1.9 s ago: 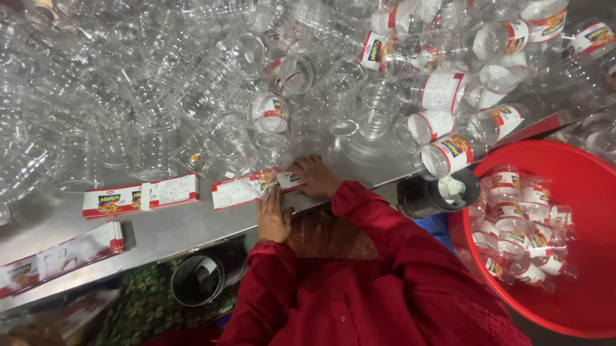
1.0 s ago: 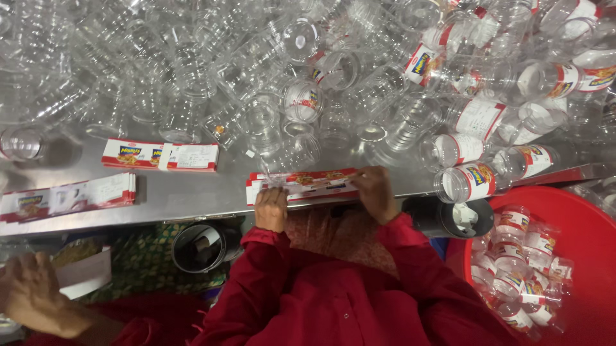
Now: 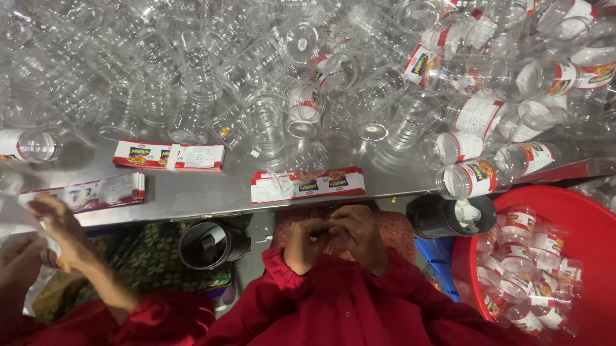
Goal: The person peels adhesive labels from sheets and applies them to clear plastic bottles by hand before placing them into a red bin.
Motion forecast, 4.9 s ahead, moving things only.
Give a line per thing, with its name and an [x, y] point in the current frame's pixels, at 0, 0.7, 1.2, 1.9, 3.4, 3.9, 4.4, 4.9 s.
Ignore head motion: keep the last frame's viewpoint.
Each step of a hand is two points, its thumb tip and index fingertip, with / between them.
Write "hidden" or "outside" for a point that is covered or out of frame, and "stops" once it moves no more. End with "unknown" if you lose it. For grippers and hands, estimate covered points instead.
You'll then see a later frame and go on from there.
red and white adhesive label: [329, 231] [314, 204] [338, 215] [330, 208] [343, 221] [331, 219] [324, 220] [363, 274]
scrap of white backing paper: hidden hidden hidden hidden [356, 224] [474, 209] [467, 207] [482, 221]
left hand: [331, 235]/[334, 225] [305, 214]/[296, 195] [333, 236]/[331, 200] [332, 233]/[322, 202] [341, 243]/[332, 212] [310, 231]/[312, 205] [297, 230]/[307, 201] [341, 259]/[361, 248]
right hand: [333, 229]/[333, 221] [329, 241]/[326, 222] [336, 240]/[347, 223] [343, 229]/[341, 216] [364, 224]/[363, 232] [496, 201]/[497, 196] [478, 198]/[480, 196] [366, 255]/[357, 248]

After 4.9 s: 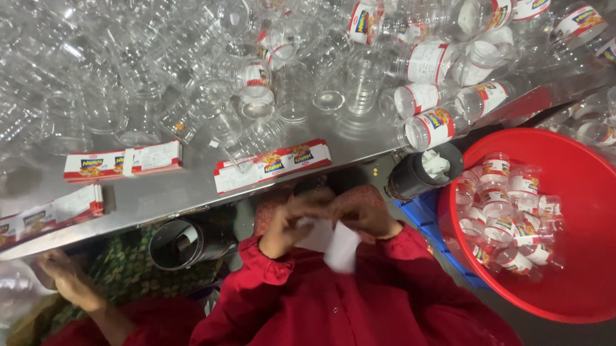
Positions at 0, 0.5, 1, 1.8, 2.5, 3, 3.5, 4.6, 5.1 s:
red and white adhesive label: [332, 240] [373, 181] [353, 225] [318, 222] [286, 204] [289, 201] [308, 189] [527, 200] [533, 244]
clear plastic bottle: [254, 142] [249, 127] [310, 230] [311, 232] [301, 218] [289, 188] [306, 191] [523, 201] [527, 250]
red and white adhesive label: hidden hidden hidden hidden hidden hidden hidden [274, 158] [288, 149]
left hand: [309, 231]/[325, 215] [266, 145]/[255, 105] [300, 224]/[294, 193] [306, 237]/[298, 203] [268, 201]/[273, 208] [262, 200]/[266, 205] [291, 221]/[285, 215] [293, 163]/[292, 161] [288, 155]/[284, 158]
right hand: [330, 222]/[323, 217] [377, 181]/[375, 185] [360, 224]/[358, 224] [330, 222]/[333, 218] [327, 235]/[317, 204] [325, 251]/[318, 224] [319, 216]/[321, 202] [508, 181]/[497, 171] [383, 171]/[383, 162]

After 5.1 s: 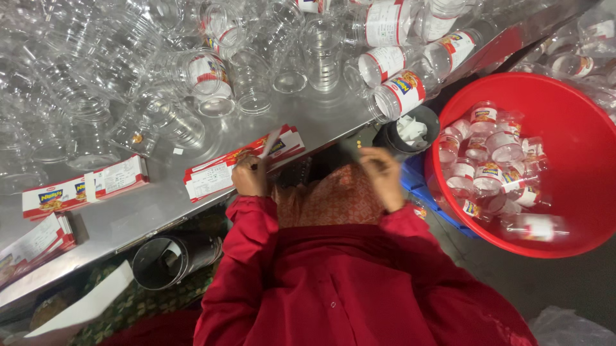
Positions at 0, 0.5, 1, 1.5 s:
red and white adhesive label: [265, 151] [117, 214] [286, 213] [294, 221]
left hand: [265, 158]/[261, 161] [115, 228]/[113, 229] [281, 223]/[279, 223] [288, 223]/[291, 212]
right hand: [363, 159]/[361, 149] [284, 182]/[278, 158] [285, 195]/[274, 182] [286, 224]/[285, 209]

